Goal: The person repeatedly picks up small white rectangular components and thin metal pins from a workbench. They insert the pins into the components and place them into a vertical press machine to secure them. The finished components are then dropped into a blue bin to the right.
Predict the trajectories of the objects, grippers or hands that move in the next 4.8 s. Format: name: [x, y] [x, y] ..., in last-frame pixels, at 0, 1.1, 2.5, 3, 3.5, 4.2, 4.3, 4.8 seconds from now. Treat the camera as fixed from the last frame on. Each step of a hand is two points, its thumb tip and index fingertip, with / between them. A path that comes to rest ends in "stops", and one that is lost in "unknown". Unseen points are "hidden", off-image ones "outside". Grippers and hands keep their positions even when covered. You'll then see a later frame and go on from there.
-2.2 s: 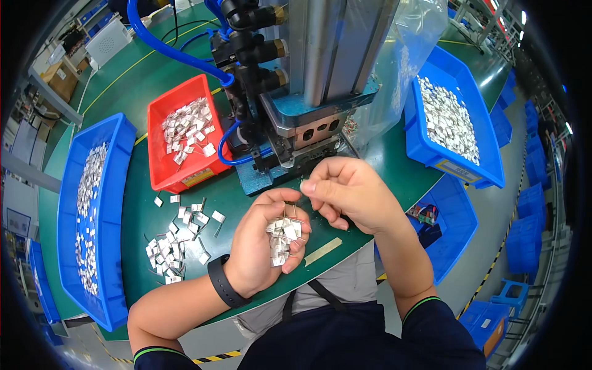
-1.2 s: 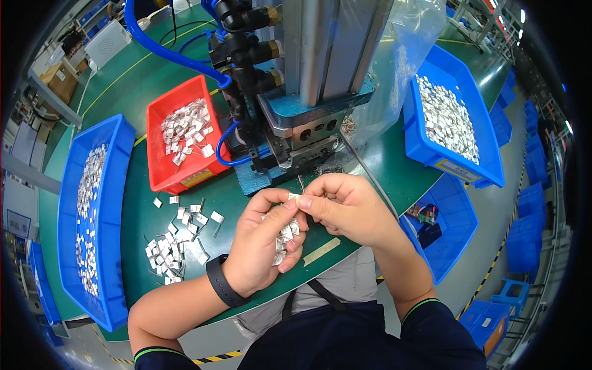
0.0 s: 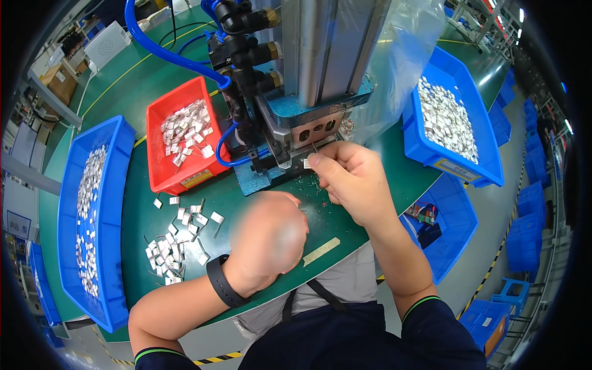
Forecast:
small white component with metal pin: [307, 164] [337, 210] hidden hidden hidden hidden hidden hidden
small white component with metal pin: hidden hidden [317, 180] [310, 165] [311, 176] hidden hidden hidden
left hand: [287, 204]/[294, 201] [298, 209]/[307, 204] [292, 200]/[305, 200] [292, 202]/[305, 200] [293, 203]/[304, 199] [273, 192]/[296, 184] [276, 193]/[297, 186] [292, 201]/[300, 207]
right hand: [316, 159]/[314, 168] [310, 219]/[318, 217] [325, 167]/[330, 181] [318, 153]/[323, 167] [316, 165]/[325, 175] [298, 202]/[297, 201] [291, 216]/[289, 212] [313, 185]/[314, 192]

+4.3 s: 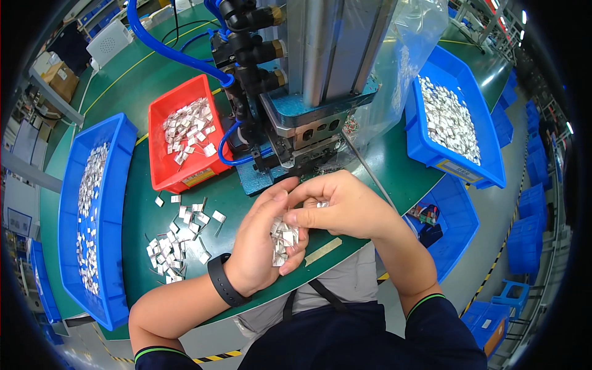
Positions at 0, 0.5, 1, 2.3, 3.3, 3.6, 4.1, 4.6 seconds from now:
small white component with metal pin: hidden [306, 205] [301, 194] [314, 179] hidden hidden hidden hidden
small white component with metal pin: hidden hidden hidden [287, 211] [321, 177] [320, 162] [320, 160] [318, 187]
left hand: [278, 192]/[299, 185] [293, 200]/[302, 207] [291, 201]/[294, 202] [280, 204]/[301, 191] [283, 193]/[306, 186] [286, 196]/[308, 188] stops
right hand: [293, 215]/[291, 212] [315, 184]/[315, 191] [311, 192]/[311, 198] [320, 167]/[320, 168] [332, 167]/[336, 180] [327, 152]/[336, 167] [326, 151]/[331, 168] [319, 166]/[320, 179]

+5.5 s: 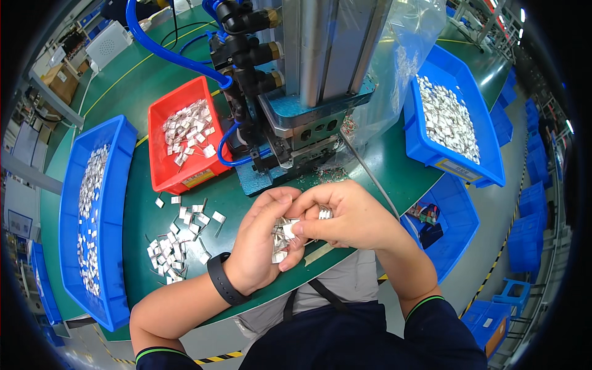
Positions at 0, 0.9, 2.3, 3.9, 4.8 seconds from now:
small white component with metal pin: [290, 229] [305, 211] [312, 170] hidden hidden
small white component with metal pin: hidden hidden hidden [308, 207] [323, 159]
left hand: [282, 196]/[297, 197] [294, 203]/[302, 201] [291, 202]/[304, 199] [293, 203]/[300, 209] unknown
right hand: [299, 230]/[296, 220] [312, 201]/[310, 211] [321, 160]/[320, 168] [318, 193]/[320, 199] [335, 148]/[344, 170]

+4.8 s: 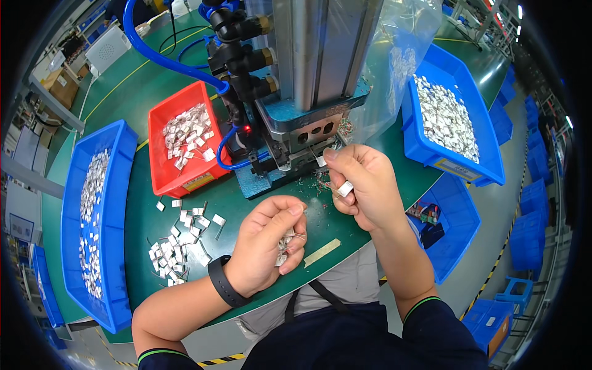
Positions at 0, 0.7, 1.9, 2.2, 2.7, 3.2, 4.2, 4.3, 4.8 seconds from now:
handful of small white components with pins: hidden [284, 244] [279, 240] [275, 237] [271, 238] [275, 238] [282, 249] [282, 252] [281, 243]
small white component with metal pin: [321, 161] [312, 197] [320, 229] [316, 223] hidden hidden hidden hidden hidden
small white component with metal pin: hidden hidden hidden hidden hidden hidden [306, 220] [305, 225] [310, 179]
right hand: [333, 150]/[342, 172] [321, 185]/[325, 194] [327, 207]/[328, 207] [321, 230]/[325, 217] [389, 188]/[393, 183] [375, 205]/[372, 180] [313, 213]/[311, 214] [311, 218]/[310, 221] [319, 172]/[320, 186]

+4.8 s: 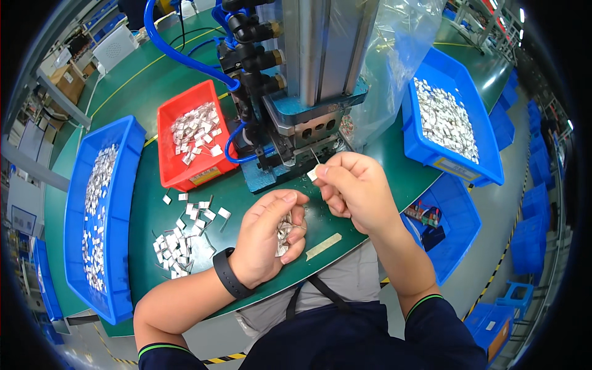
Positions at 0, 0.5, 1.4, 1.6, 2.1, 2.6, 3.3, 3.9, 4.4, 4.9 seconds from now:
small white component with metal pin: [313, 174] [310, 162] [301, 212] [327, 210] [329, 220] [331, 230] stops
small white component with metal pin: hidden hidden hidden hidden hidden [310, 201] [312, 172] [309, 162] [305, 193] [328, 200]
left hand: [288, 196]/[303, 201] [289, 196]/[303, 202] [287, 194]/[300, 191] [282, 190]/[299, 191] [286, 194]/[300, 195] [299, 201]/[306, 204] [291, 195]/[300, 194] stops
right hand: [321, 168]/[322, 181] [319, 156]/[320, 169] [309, 199]/[308, 203] [320, 197]/[315, 196] [302, 226]/[301, 215] [316, 188]/[313, 188] [321, 168]/[319, 179] [319, 154]/[318, 168] [314, 186]/[312, 195] [304, 206]/[307, 212]

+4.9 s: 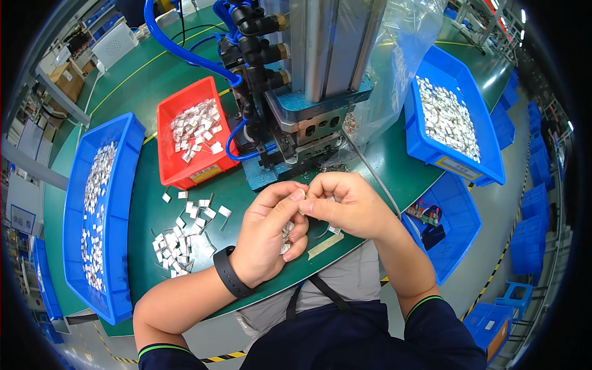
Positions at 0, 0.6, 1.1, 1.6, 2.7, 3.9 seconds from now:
small white component with metal pin: [334, 229] [333, 228] [339, 224] [341, 221] [314, 221] [319, 170]
small white component with metal pin: [330, 199] [358, 223] [359, 209] [357, 215] hidden hidden
right hand: [306, 204]/[309, 211] [340, 235]/[337, 220] [338, 222]/[344, 214] [342, 227]/[343, 214] [322, 208]/[320, 220] [324, 158]/[321, 166]

